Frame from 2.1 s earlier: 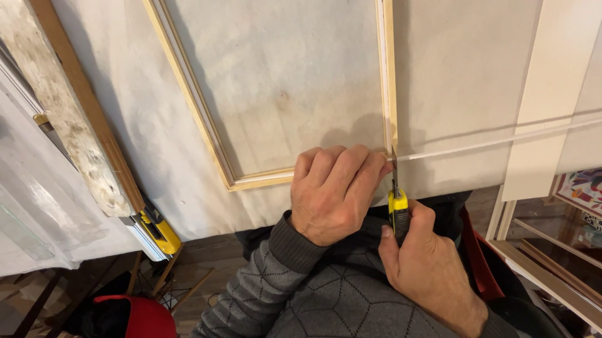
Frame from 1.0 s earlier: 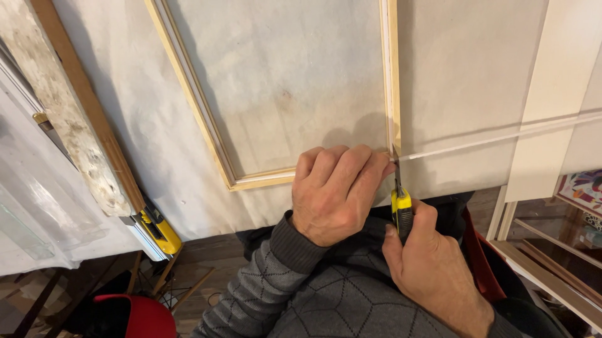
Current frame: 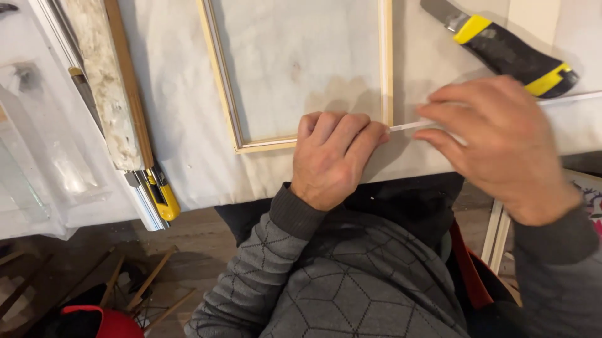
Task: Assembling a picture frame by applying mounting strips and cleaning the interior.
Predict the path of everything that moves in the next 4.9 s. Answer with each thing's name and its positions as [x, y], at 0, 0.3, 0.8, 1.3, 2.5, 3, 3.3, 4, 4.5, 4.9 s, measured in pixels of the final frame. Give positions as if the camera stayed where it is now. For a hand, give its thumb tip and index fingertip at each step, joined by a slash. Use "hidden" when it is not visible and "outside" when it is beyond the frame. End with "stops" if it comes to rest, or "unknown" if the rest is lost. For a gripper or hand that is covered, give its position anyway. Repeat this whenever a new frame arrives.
long white mounting strip: [560, 100] outside outside [511, 158] outside [409, 92] hidden hidden hidden hidden
short white mounting strip: [292, 140] [289, 148] [260, 186] [226, 120] [299, 229] [121, 173] [189, 188] [308, 214] [360, 210] [364, 206]
left hand: [384, 137]/[381, 122] [387, 149]/[386, 133] [385, 172]/[385, 160] [258, 133]/[214, 108] [359, 227]/[368, 217] [132, 142]/[129, 136] outside [359, 203]/[343, 132] [353, 229]/[356, 212] [311, 218]/[326, 210]
right hand: [421, 132]/[428, 106] [426, 141]/[430, 125] [472, 184]/[481, 159] [469, 143]/[472, 125] [410, 231]/[407, 209] outside unknown

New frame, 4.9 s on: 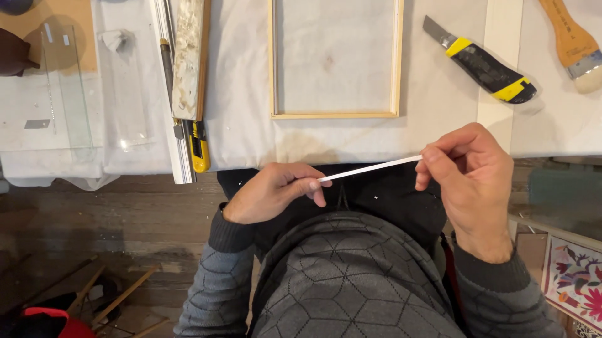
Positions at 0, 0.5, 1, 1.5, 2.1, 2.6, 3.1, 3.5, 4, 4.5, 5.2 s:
black and yellow utility knife: [481, 64] [481, 64] [481, 64] [471, 55] [455, 165] [395, 179] [388, 176] [387, 183] [390, 190] [426, 209] [440, 198]
short white mounting strip: [362, 170] [349, 181] [355, 187] [367, 165] [361, 162] [364, 168] [367, 169] [365, 169] [365, 174] [361, 179] [327, 166]
left hand: [317, 183]/[328, 183] [348, 206]/[351, 179] [348, 199]/[351, 176] [366, 170]/[378, 162] [366, 165]/[376, 162] [368, 172]/[376, 167] [368, 173]/[372, 167] [366, 178]/[376, 163] [369, 185]/[370, 169] [369, 186]/[363, 179] [342, 176]/[336, 164]
right hand: [429, 149]/[436, 150] [408, 166]/[415, 160] [391, 183]/[396, 170] [459, 74]/[481, 40] [441, 155]/[443, 142] [389, 181]/[394, 178] [384, 178]/[394, 180] [384, 188]/[394, 188] [386, 196]/[389, 191] [397, 188]/[393, 184] [410, 173]/[406, 180]

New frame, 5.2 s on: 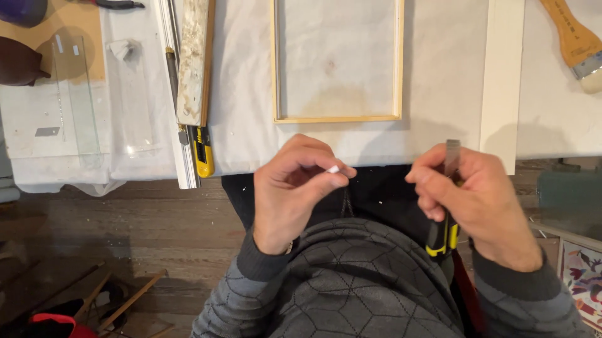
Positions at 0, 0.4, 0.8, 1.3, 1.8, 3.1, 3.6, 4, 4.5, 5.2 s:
black and yellow utility knife: [445, 202] [426, 210] [432, 203] outside outside [519, 110] stops
short white mounting strip: [333, 170] [360, 183] [349, 182] [214, 158] [219, 160] [345, 151] [347, 122] [337, 127] stops
thin translucent backing film: [379, 184] [378, 183] [376, 175] [552, 188] hidden hidden hidden hidden hidden hidden
left hand: [347, 181]/[342, 169] [371, 192]/[367, 174] [357, 190]/[351, 173] [148, 155]/[155, 158] [158, 152]/[166, 152] [285, 144]/[282, 143] [284, 140]/[267, 118] [289, 143]/[280, 126] [287, 139]/[283, 128] [310, 142]/[300, 128]
right hand: [416, 177]/[412, 185] [395, 185]/[384, 188] [399, 179]/[399, 185] outside outside [397, 158]/[398, 142] [404, 119]/[397, 107] [387, 123]/[383, 111] [383, 137]/[386, 114] [381, 146]/[391, 118]

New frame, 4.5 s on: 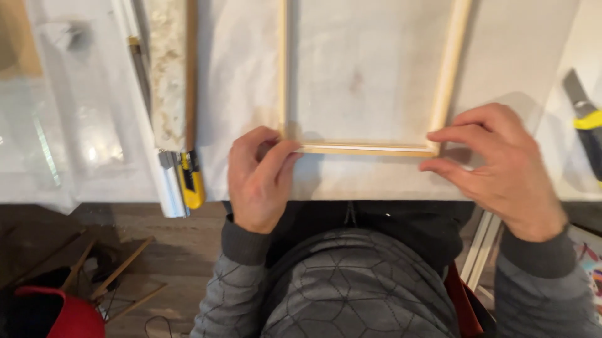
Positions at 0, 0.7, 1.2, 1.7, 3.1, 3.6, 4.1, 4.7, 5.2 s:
short white mounting strip: [362, 147] [365, 147] [361, 148] [335, 146] [352, 146] stops
flat brush with wooden handle: outside outside outside outside outside outside outside outside [344, 200]
left hand: [297, 154]/[293, 144] [327, 161]/[317, 149] [404, 159]/[411, 140] [411, 163]/[424, 143] outside outside outside outside outside
right hand: [423, 165]/[432, 136] [416, 169]/[436, 139] [415, 168]/[438, 139] [418, 162]/[436, 135] [429, 146]/[447, 124] outside outside outside [337, 193]/[328, 201]

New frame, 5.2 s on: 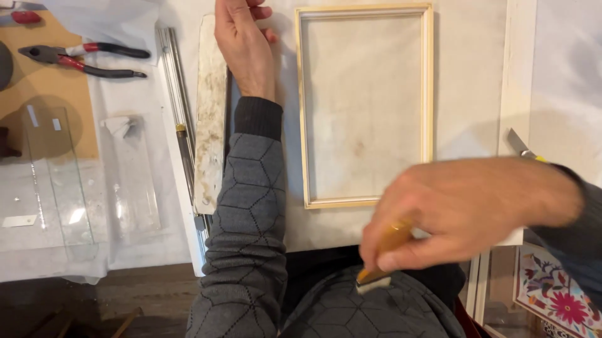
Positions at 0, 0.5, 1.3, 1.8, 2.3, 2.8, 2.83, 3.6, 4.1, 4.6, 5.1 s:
flat brush with wooden handle: [386, 252] [370, 110] [432, 86] [489, 36] [462, 158] [459, 192] [469, 171] [374, 200] [376, 2] [364, 22] [347, 16]
left hand: outside outside/[256, 0] outside [233, 3]/[257, 1] [233, 3]/[257, 2] [238, 3]/[260, 2] [238, 3]/[260, 2] [242, 0]/[263, 7] outside stops
right hand: [382, 248]/[370, 253] [375, 93]/[369, 82] [432, 42]/[431, 43] [446, 52]/[441, 48] [469, 125]/[452, 120] [452, 187]/[436, 187] [453, 186]/[434, 181] [376, 222]/[365, 216] [349, 27]/[357, 22] [352, 57]/[352, 51] [336, 50]/[338, 46]

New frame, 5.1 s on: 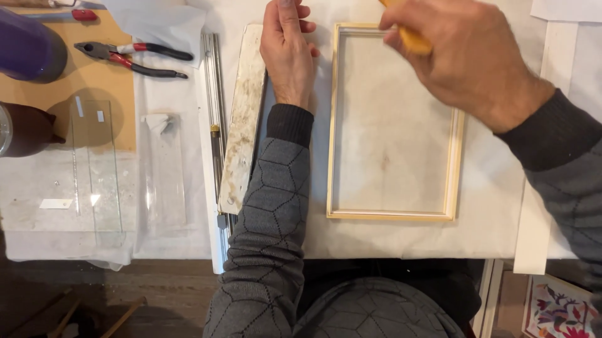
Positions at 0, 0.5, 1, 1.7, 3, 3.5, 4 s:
flat brush with wooden handle: [406, 33] [482, 23] [537, 21] [496, 175] [551, 142] [401, 118] [398, 180]
light wooden picture frame: [396, 122] [396, 122] [396, 122] [396, 122] [420, 155] [432, 159] [432, 159]
left hand: [283, 4]/[304, 7] [284, 8]/[305, 9] [285, 8]/[304, 6] [293, 1]/[313, 6] [324, 213]/[303, 190] [296, 223]/[288, 211] [280, 229]/[264, 217]
right hand: [382, 63]/[381, 59] [446, 37]/[448, 35] [481, 57]/[473, 64] [479, 170]/[483, 181] [580, 110]/[549, 118] [384, 132]/[378, 109] [381, 185]/[370, 176]

